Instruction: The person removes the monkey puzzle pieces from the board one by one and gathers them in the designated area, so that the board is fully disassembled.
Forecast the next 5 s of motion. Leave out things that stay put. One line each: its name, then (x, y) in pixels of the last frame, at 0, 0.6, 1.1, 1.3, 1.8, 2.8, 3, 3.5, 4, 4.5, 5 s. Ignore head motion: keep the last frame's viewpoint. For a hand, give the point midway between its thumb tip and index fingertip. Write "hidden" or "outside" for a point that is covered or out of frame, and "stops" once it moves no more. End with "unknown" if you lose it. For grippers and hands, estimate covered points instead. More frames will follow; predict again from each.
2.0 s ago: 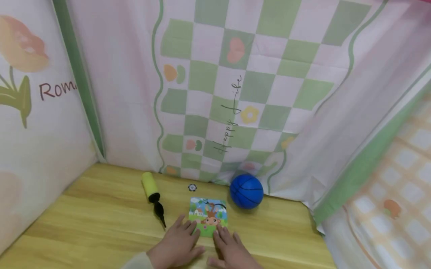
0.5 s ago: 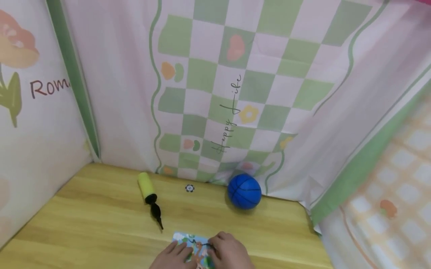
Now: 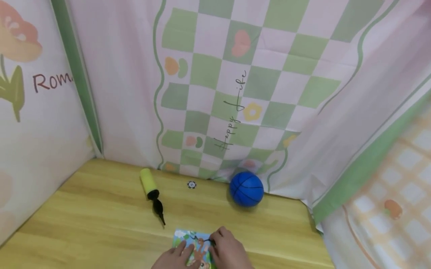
blue puzzle piece with curved branch: (208, 242) (206, 241) (207, 242) (207, 242) (208, 242) (265, 243) (278, 248) stops
left hand: outside outside (209, 268) (207, 264) (211, 258) (211, 258) (211, 258) (211, 259) (211, 257) (202, 254) (202, 251)
right hand: (218, 246) (217, 242) (217, 242) (217, 242) (217, 243) (273, 235) (287, 239) (281, 235) (213, 240) (208, 241) (208, 240)

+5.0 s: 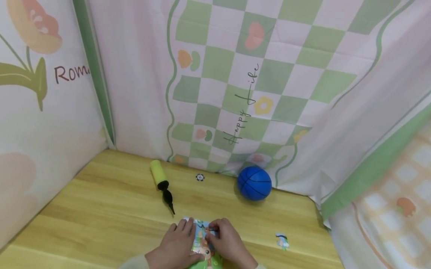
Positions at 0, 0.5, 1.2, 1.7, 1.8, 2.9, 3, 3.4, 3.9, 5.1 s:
blue puzzle piece with monkey tail: (205, 227) (205, 227) (205, 228) (205, 228) (205, 228) (259, 233) (258, 234) (257, 234) hidden (258, 233)
left hand: (210, 241) (210, 238) (209, 237) (209, 237) (209, 236) (209, 237) (208, 237) (209, 236) (202, 239) (205, 251)
right hand: (216, 231) (216, 227) (217, 227) (216, 225) (217, 225) (274, 232) (273, 233) (272, 230) (244, 224) (202, 225)

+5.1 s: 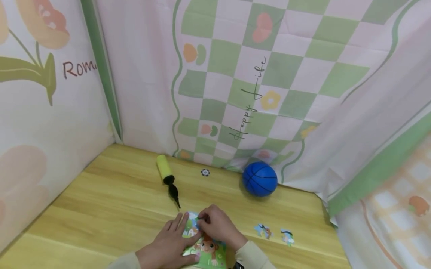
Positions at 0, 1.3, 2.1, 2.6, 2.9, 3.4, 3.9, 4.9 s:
puzzle piece with sky and leaves: (193, 220) (240, 226) stops
puzzle piece with monkey ear and greenery: (220, 239) (220, 239) (218, 239) (218, 239) (253, 245) (294, 265) stops
left hand: (210, 245) (211, 236) (216, 237) (217, 237) unknown
right hand: (207, 220) (247, 218) (226, 239) (232, 232) (265, 236) (306, 259) (299, 252) (215, 235)

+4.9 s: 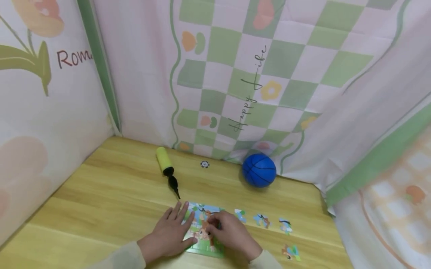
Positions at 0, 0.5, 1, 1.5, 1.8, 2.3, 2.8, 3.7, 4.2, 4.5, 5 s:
puzzle piece with monkey forehead: (204, 226) (207, 227) (262, 238) (266, 244) stops
green puzzle piece with little house: hidden hidden hidden hidden hidden (190, 225) (192, 225) (221, 230) (240, 241) (239, 240) hidden
right hand: (215, 226) (221, 214) (274, 229) (277, 238) (277, 238) (252, 225) (206, 227) (235, 224) (252, 235) (248, 233) (226, 237)

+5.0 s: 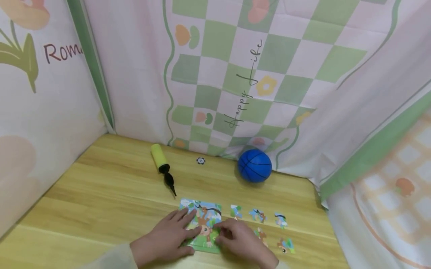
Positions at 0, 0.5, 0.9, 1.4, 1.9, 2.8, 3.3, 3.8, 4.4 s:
green puzzle piece with monkey hand: (211, 240) (210, 240) (213, 240) (291, 267) (291, 267) (290, 265) (290, 265) (290, 265) hidden
green puzzle piece with pink flower: (200, 240) (200, 240) (200, 240) (200, 240) (200, 240) (199, 240) (199, 240) (217, 244) hidden
left hand: (208, 239) (207, 241) (207, 241) (207, 242) (207, 241) (199, 235) (199, 237) unknown
right hand: (223, 233) (219, 232) (226, 231) (299, 261) (302, 262) (212, 236) (211, 235) (234, 240) unknown

